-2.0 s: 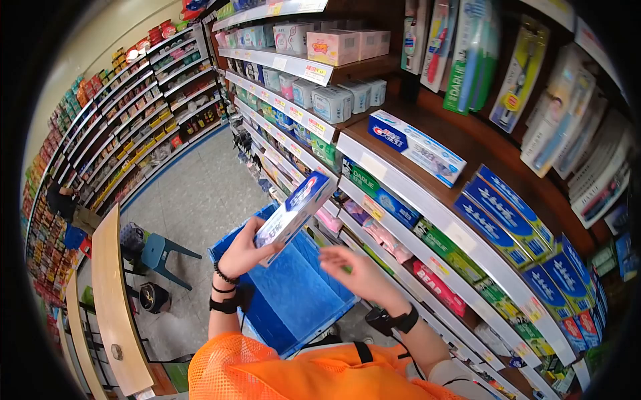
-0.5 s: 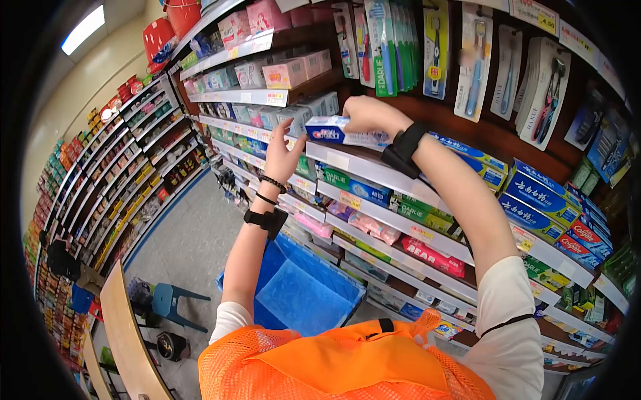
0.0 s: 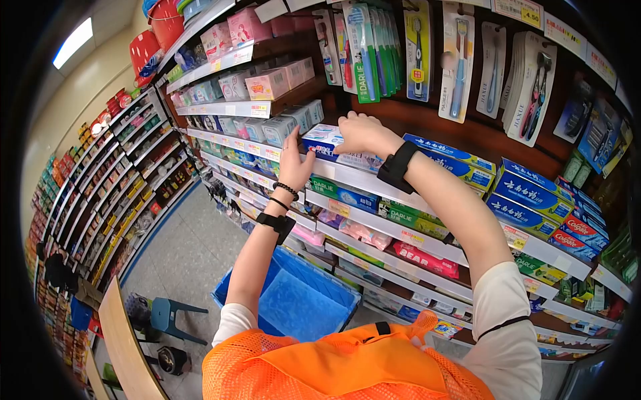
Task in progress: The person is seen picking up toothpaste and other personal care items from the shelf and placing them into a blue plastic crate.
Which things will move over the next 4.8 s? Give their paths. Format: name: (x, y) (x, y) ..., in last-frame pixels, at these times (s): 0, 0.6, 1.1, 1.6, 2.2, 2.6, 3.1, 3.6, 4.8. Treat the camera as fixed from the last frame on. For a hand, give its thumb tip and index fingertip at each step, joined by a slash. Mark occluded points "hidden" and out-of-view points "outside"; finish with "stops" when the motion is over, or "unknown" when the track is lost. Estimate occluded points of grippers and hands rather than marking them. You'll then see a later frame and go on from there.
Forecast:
white and blue Crest toothpaste box: (340, 151) (345, 158) (366, 157) stops
blue plastic crate: (290, 297) (290, 297) (288, 307) (284, 316) (252, 341) (240, 342) (227, 319) (223, 299) (215, 256)
left hand: (311, 151)/(300, 128) (341, 295)/(332, 280) (326, 370)/(317, 369) (329, 374)/(321, 374) (275, 399)/(267, 389) outside (222, 387)/(224, 388) (197, 353)/(200, 354) (183, 277)/(185, 280)
right hand: (341, 151)/(347, 131) (339, 171)/(349, 134) (294, 239)/(287, 211) (348, 358)/(335, 351) (304, 383)/(301, 377) (269, 381)/(277, 372) (238, 351)/(251, 345) (211, 308)/(219, 304) (218, 269)/(223, 272)

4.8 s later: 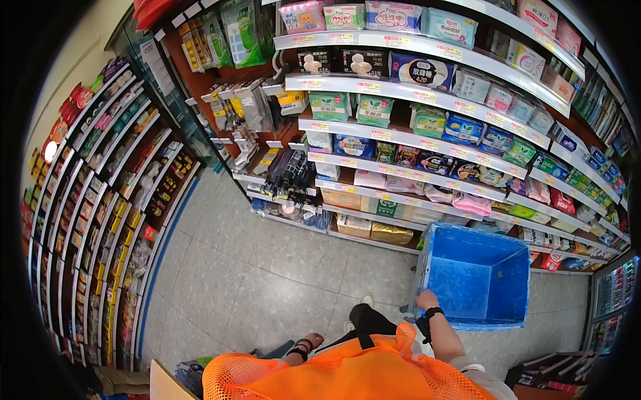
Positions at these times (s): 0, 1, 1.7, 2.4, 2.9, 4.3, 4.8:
blue plastic crate: (474, 277) (476, 260) stops
left hand: (324, 339)/(323, 341) (349, 260)/(344, 260) (351, 252)/(349, 251) stops
right hand: (419, 297)/(423, 298) (424, 256)/(430, 258) (423, 260)/(428, 262) (424, 257)/(430, 258) (423, 260)/(429, 264) (421, 272)/(426, 275) (422, 267)/(427, 270)

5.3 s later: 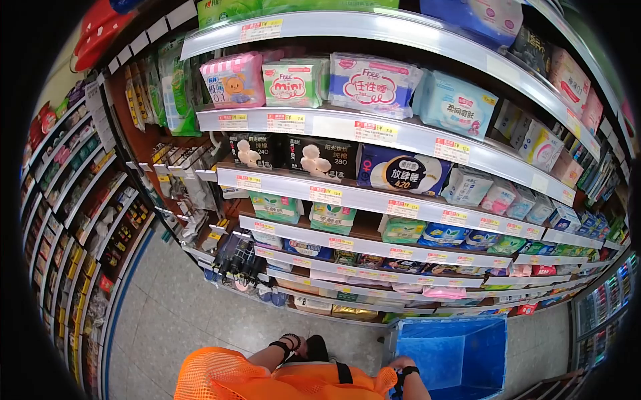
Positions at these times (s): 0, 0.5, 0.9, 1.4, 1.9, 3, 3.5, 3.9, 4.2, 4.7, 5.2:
blue plastic crate: (449, 358) (448, 357) (449, 347) (454, 345) (444, 345) hidden hidden hidden hidden hidden (434, 371)
left hand: (307, 359)/(305, 353) (286, 361)/(285, 360) (304, 356)/(304, 352) (418, 399)/(430, 382) outside unknown
right hand: (385, 370)/(393, 369) (383, 364)/(391, 362) (397, 355)/(404, 355) outside/(432, 399) outside outside (531, 385)/(527, 387) (542, 374)/(540, 377) (540, 353)/(538, 353) (573, 278)/(577, 265) (567, 270)/(572, 258)

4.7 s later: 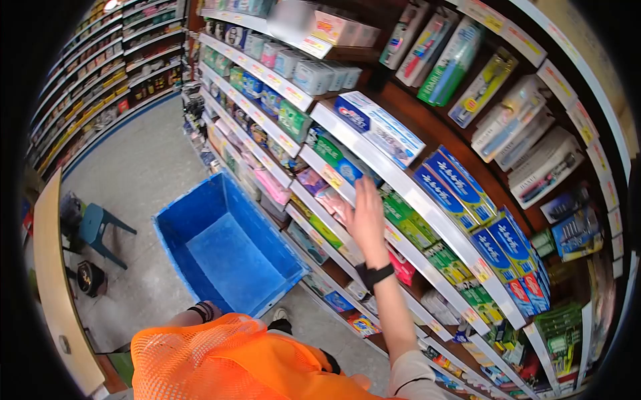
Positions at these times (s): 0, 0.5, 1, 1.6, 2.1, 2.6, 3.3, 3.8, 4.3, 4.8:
green and blue Darlie toothpaste box: (340, 162) (336, 154) (271, 222) (270, 276) (257, 279) (274, 281) (279, 278) (278, 280) stops
right hand: (354, 197)/(367, 177) (348, 176)/(361, 160) (295, 237)/(297, 219) (285, 279)/(281, 265) (304, 265)/(316, 246) (304, 266)/(314, 250) (307, 265)/(316, 249) (305, 264)/(316, 247) (311, 262)/(321, 251) (355, 295)/(354, 299)

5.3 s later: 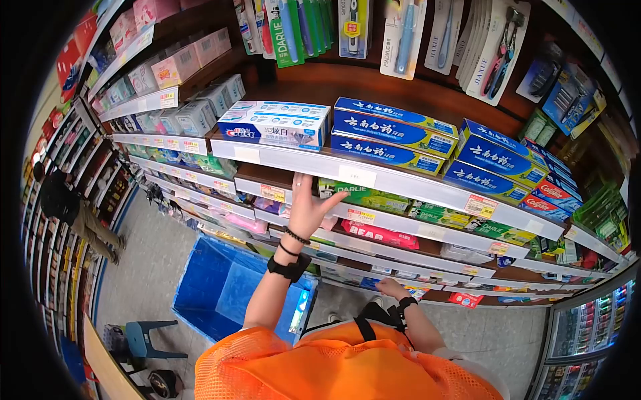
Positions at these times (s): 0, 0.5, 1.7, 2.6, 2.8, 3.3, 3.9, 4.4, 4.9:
long green Darlie toothpaste box: (363, 193) (329, 241) (280, 310) (294, 306) (296, 305) hidden hidden hidden hidden
small green and yellow Darlie toothpaste box: (439, 212) (439, 212) (439, 212) (439, 212) (439, 212) (439, 212) (445, 208) (440, 210) (360, 278)
left hand: (342, 194)/(323, 168) (298, 267)/(290, 254) (271, 318)/(270, 319) (296, 311)/(289, 298) (300, 307)/(290, 298) (311, 284)/(309, 283) (319, 292)/(311, 286) (320, 292)/(311, 287) (333, 297)/(326, 275)
right hand: (375, 284)/(378, 286) (363, 276)/(363, 277) (307, 290)/(309, 270) (308, 286)/(309, 266) (308, 286)/(310, 265) (323, 276)/(323, 266) (457, 227)/(466, 210) (453, 227)/(456, 214) (373, 282)/(368, 270)

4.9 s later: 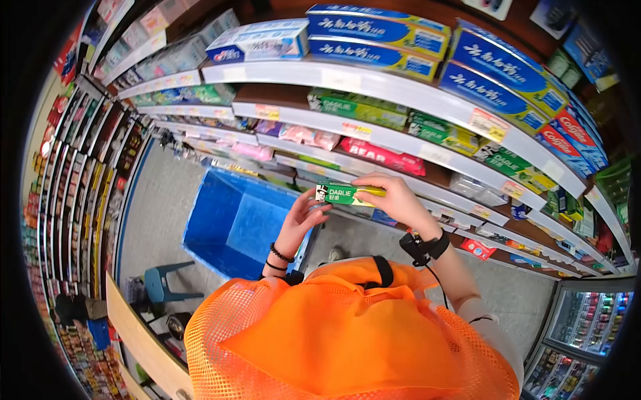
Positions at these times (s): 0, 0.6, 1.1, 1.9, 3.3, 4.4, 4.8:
blue plastic crate: (247, 226) (247, 226) (247, 226) (247, 226) (252, 216) stops
small green and yellow Darlie toothpaste box: (351, 195) (298, 235) (288, 244) (304, 242) hidden hidden hidden
green and yellow Darlie toothpaste box: (518, 166) (518, 166) (518, 166) (518, 166) (518, 166) (525, 168) (506, 184)
left hand: (319, 213)/(315, 190) (277, 242)/(279, 238) (276, 244)/(275, 245) (295, 248)/(295, 256) (319, 222)/(311, 213) (320, 224)/(311, 212) (320, 218)/(310, 205)
right hand: (360, 196)/(356, 183) (315, 231)/(317, 215) (305, 237)/(309, 220) (310, 242)/(314, 222) (422, 167)/(422, 156) (517, 166)/(530, 159) (498, 188)/(511, 179)

